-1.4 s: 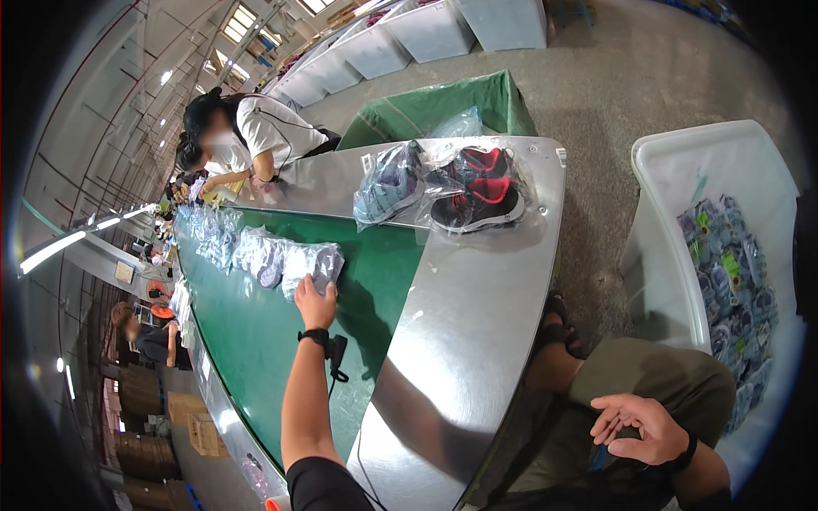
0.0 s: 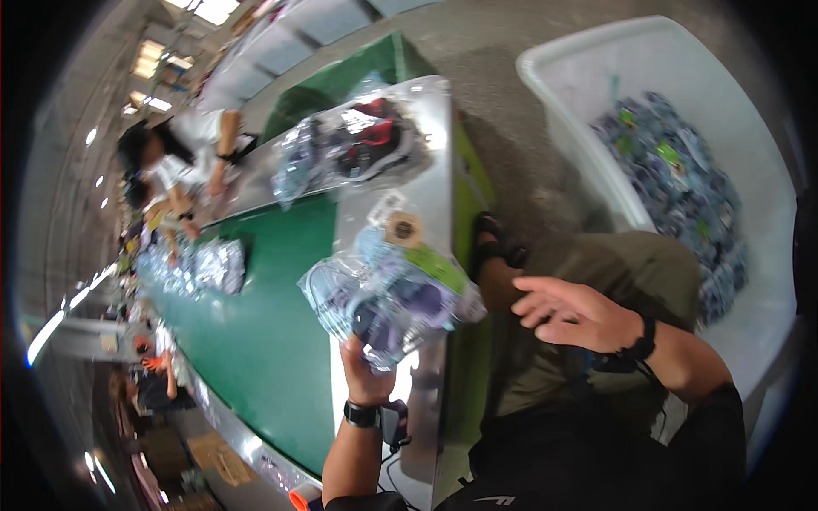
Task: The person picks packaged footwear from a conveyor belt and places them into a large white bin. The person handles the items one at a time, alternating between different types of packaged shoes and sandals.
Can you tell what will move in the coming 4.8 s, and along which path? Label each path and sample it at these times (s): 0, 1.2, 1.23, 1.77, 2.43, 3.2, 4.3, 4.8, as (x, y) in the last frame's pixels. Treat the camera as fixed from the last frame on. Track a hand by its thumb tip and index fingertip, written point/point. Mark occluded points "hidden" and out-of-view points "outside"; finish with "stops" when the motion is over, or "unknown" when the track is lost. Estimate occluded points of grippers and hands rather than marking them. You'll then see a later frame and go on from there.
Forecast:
bagged blue and purple sandals: (387, 296) (490, 285) (490, 285) (402, 265) (329, 97) (362, 137) (350, 126) (350, 126)
bagged black and red shoes: (371, 138) (371, 138) (371, 138) (371, 138) (371, 138) (371, 138) (402, 193) (397, 193)
bagged blue and purple sandals: (222, 266) (222, 266) (222, 266) (222, 266) (222, 266) (222, 266) (222, 266) (245, 264)
left hand: (344, 340)/(365, 308) (471, 337)/(467, 284) (472, 334)/(463, 281) (358, 296)/(371, 259) (304, 112)/(291, 128) (325, 132)/(336, 134) (417, 182)/(403, 158) (268, 256)/(244, 252)
right hand: (541, 335)/(521, 285) (561, 306)/(533, 256) (561, 305)/(533, 257) (554, 309)/(527, 272) (529, 341)/(513, 305) (523, 368)/(505, 323) (537, 349)/(524, 311) (539, 345)/(528, 309)

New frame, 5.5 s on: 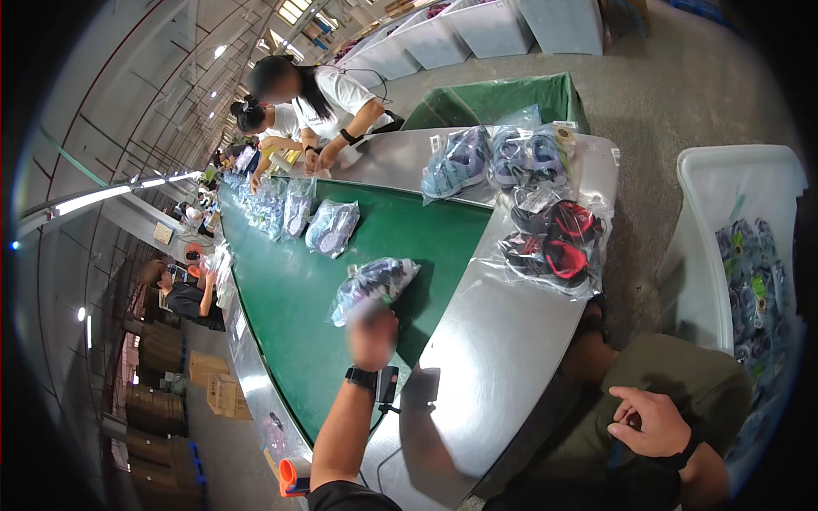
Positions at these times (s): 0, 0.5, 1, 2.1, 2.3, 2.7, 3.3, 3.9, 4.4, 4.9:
bagged blue and purple sandals: (374, 289) (381, 289) (426, 320) hidden hidden hidden hidden hidden hidden hidden
bagged blue and purple sandals: (332, 227) (332, 227) (332, 227) (332, 227) (332, 227) (332, 227) (332, 227) (332, 227) (358, 235) (364, 244)
left hand: (355, 313)/(369, 308) (352, 293)/(370, 294) (379, 341)/(408, 327) (592, 400)/(598, 377) (569, 388)/(574, 367) (557, 384)/(564, 365) (546, 381)/(556, 364) (420, 310)/(418, 299) (355, 245)/(336, 240) (374, 277)/(359, 267)

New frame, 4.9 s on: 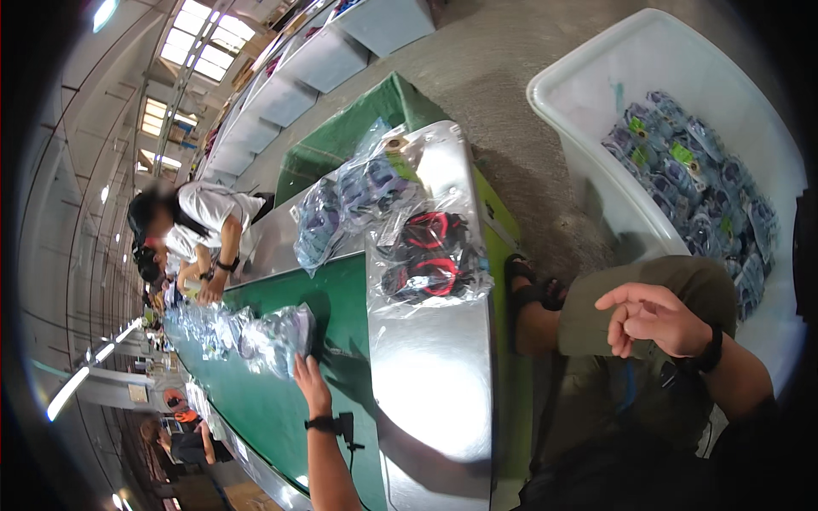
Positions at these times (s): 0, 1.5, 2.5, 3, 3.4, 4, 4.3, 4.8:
bagged blue and purple sandals: (281, 339) (612, 406) (663, 417) (700, 389) (784, 253) (772, 255) (776, 269) (776, 269)
left hand: (308, 360)/(294, 355) (448, 437)/(478, 381) (547, 436)/(530, 382) (533, 406)/(544, 358) (544, 394)/(546, 355) (530, 399)/(528, 373) (522, 406)/(519, 380) (424, 385)/(402, 359)
right hand: (628, 324)/(605, 307) (632, 388)/(592, 354) (671, 372)/(657, 322) (711, 357)/(679, 307) (785, 269)/(772, 261) (763, 274)/(752, 277) (754, 265)/(740, 264) (708, 275)/(679, 280)

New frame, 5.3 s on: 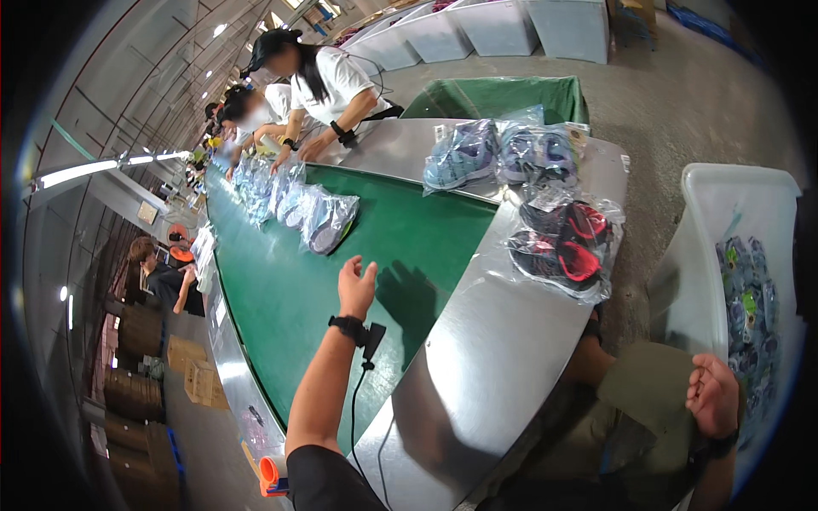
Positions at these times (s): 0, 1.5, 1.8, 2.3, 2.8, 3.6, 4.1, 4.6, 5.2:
bagged blue and purple sandals: (539, 153) (539, 153) (539, 153) (539, 153) (539, 153) (539, 153) (539, 153) (539, 153) (545, 133)
bagged blue and purple sandals: (330, 222) (364, 249) (366, 251) (589, 382) hidden (749, 421) hidden hidden hidden
left hand: (373, 265)/(359, 258) (342, 255)/(350, 254) (323, 262)/(344, 257) (435, 337)/(489, 322) (612, 417)/(619, 371) (581, 400)/(592, 380) (509, 280)/(520, 272) (492, 155)/(481, 167) (508, 138)/(508, 140)
right hand: (717, 359)/(700, 360) (711, 367)/(695, 363) (711, 369)/(695, 363) (694, 388)/(670, 373) (742, 423)/(739, 376) (736, 457)/(723, 454) (765, 398)/(757, 388) (714, 389)/(709, 367) (709, 394)/(704, 371)

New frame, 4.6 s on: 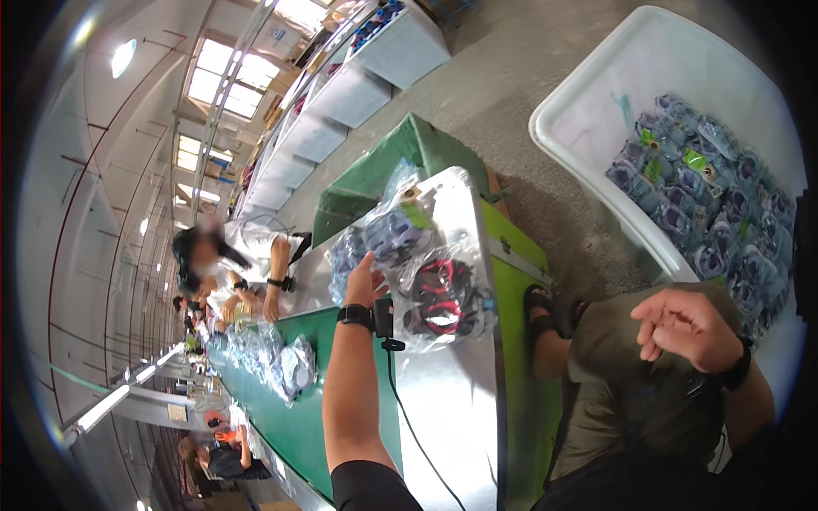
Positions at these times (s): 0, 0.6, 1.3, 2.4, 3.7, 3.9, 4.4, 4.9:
bagged blue and purple sandals: (396, 233) (387, 210) (407, 262) (471, 238) (527, 280) (448, 215) (413, 217) (413, 217)
bagged blue and purple sandals: (345, 259) (345, 259) (345, 259) (345, 259) (345, 259) (345, 259) (345, 259) (353, 276)
left hand: (368, 252)/(373, 261) (361, 238)/(365, 238) (377, 322)/(374, 288) (414, 290)/(432, 266) (473, 296)/(487, 282) (411, 232)/(424, 226) (342, 270)/(339, 286) (350, 293)/(344, 298)
right hand: (658, 336)/(640, 317) (651, 349)/(634, 326) (650, 343)/(632, 326) (651, 332)/(636, 293) (640, 343)/(620, 308) (639, 346)/(623, 305) (632, 363)/(618, 319) (632, 367)/(621, 319)

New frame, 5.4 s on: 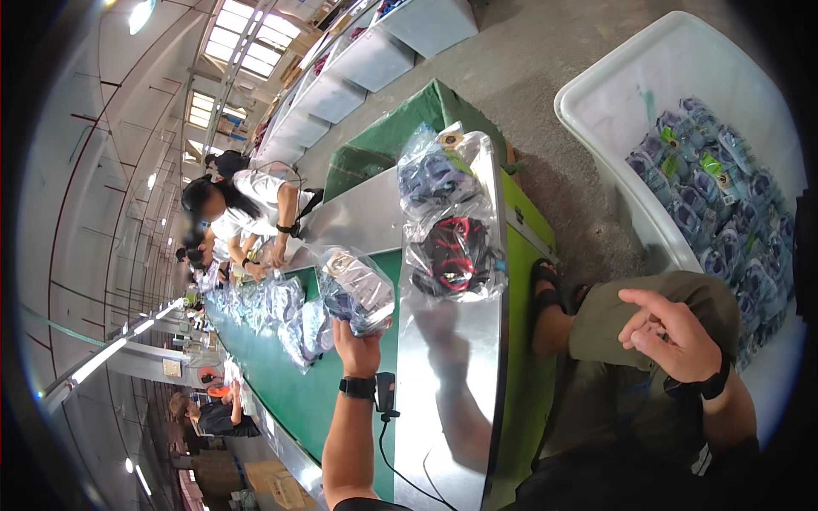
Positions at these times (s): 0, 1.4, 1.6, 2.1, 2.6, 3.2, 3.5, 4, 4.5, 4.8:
bagged blue and purple sandals: (354, 291) (362, 259) (358, 244) (382, 220) stops
bagged blue and purple sandals: (316, 328) (316, 328) (316, 328) (316, 328) (341, 321) (376, 350) (395, 359) (494, 399) (700, 492) (756, 351)
left hand: (345, 314)/(349, 298) (347, 299)/(316, 279) (346, 278)/(325, 261) (348, 268)/(347, 264) (330, 332)/(321, 340) (385, 372)/(360, 359) (380, 371)/(370, 364) (434, 400)/(433, 379) (597, 481)/(610, 387) (547, 415)/(552, 371)
right hand: (639, 339)/(628, 295) (635, 347)/(628, 303) (634, 349)/(627, 304) (637, 349)/(627, 315) (635, 341)/(625, 312) (630, 338)/(623, 314) (625, 341)/(617, 318) (626, 410)/(616, 368) (680, 433)/(674, 394) unknown

